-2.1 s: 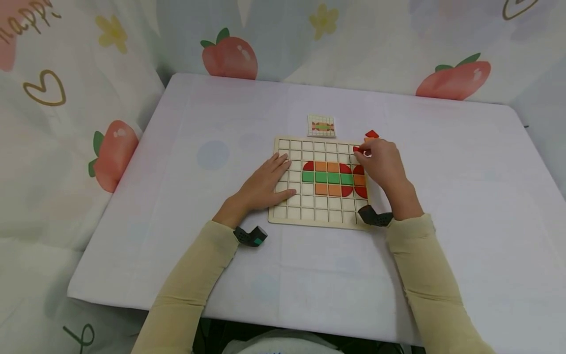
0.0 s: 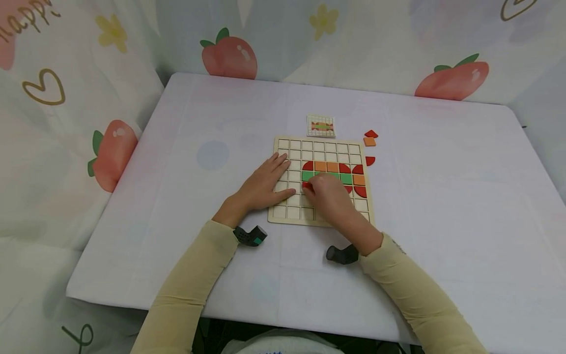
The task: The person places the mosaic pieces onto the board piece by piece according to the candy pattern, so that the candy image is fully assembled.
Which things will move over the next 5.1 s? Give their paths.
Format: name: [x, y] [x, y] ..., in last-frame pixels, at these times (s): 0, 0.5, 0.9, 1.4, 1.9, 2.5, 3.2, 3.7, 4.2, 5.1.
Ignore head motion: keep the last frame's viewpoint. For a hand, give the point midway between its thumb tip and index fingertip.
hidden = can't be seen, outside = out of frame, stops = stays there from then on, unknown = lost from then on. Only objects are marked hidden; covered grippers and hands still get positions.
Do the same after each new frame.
right hand: [315, 191] [313, 190] [314, 190] [314, 189] [317, 185] [332, 171] [352, 157] [365, 150] [373, 143] [379, 145]

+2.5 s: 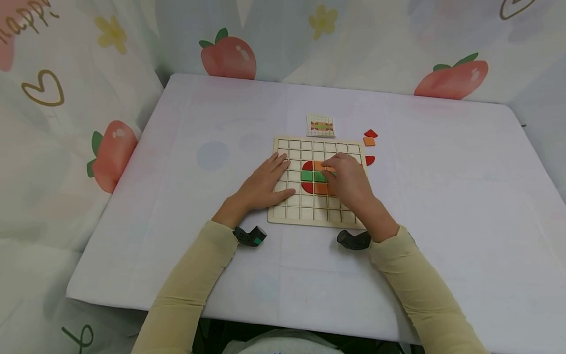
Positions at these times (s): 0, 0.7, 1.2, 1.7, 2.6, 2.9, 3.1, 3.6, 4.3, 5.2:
right hand: [331, 171] [352, 157] [364, 150] [373, 143] [378, 145] stops

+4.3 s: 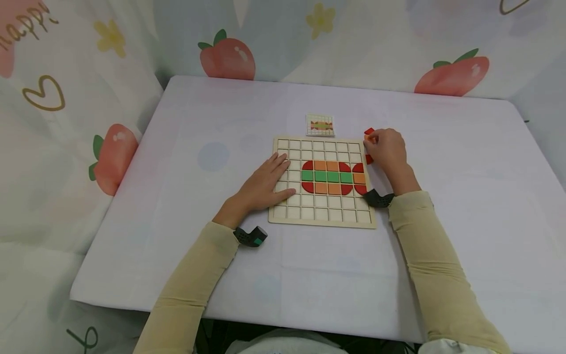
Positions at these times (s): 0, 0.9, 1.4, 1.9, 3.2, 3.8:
orange square mosaic piece: [371, 139] [371, 141] [362, 142] [339, 151] [298, 176] [294, 174]
right hand: [376, 140] [378, 144] [370, 147] [347, 157] [308, 180] [304, 180]

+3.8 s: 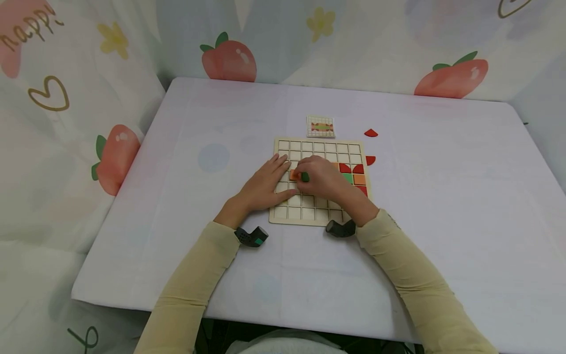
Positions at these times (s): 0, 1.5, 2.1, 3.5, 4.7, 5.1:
right hand: [305, 181] [313, 171] [325, 162] [365, 152] [378, 161] [377, 161]

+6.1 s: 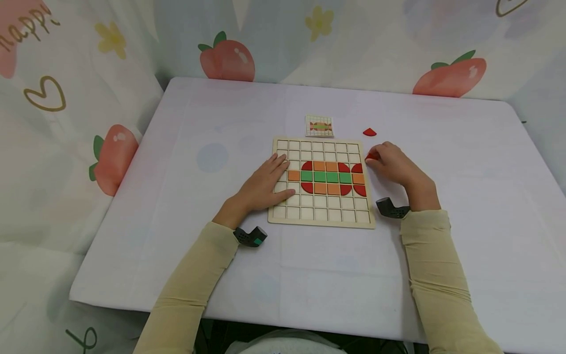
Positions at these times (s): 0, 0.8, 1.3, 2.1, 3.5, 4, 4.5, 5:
red quarter-circle mosaic piece: [373, 154] [334, 161] [316, 171] [298, 183] [292, 185] stops
right hand: [376, 160] [340, 168] [323, 179] [305, 186] [300, 188] stops

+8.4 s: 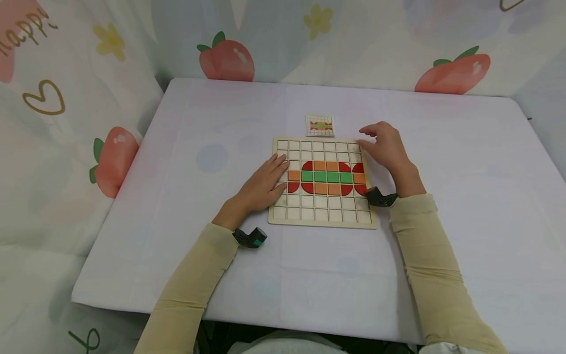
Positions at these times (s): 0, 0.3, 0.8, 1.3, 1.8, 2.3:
right hand: [367, 136] [375, 134] [379, 132] [375, 135] [376, 135] [371, 133]

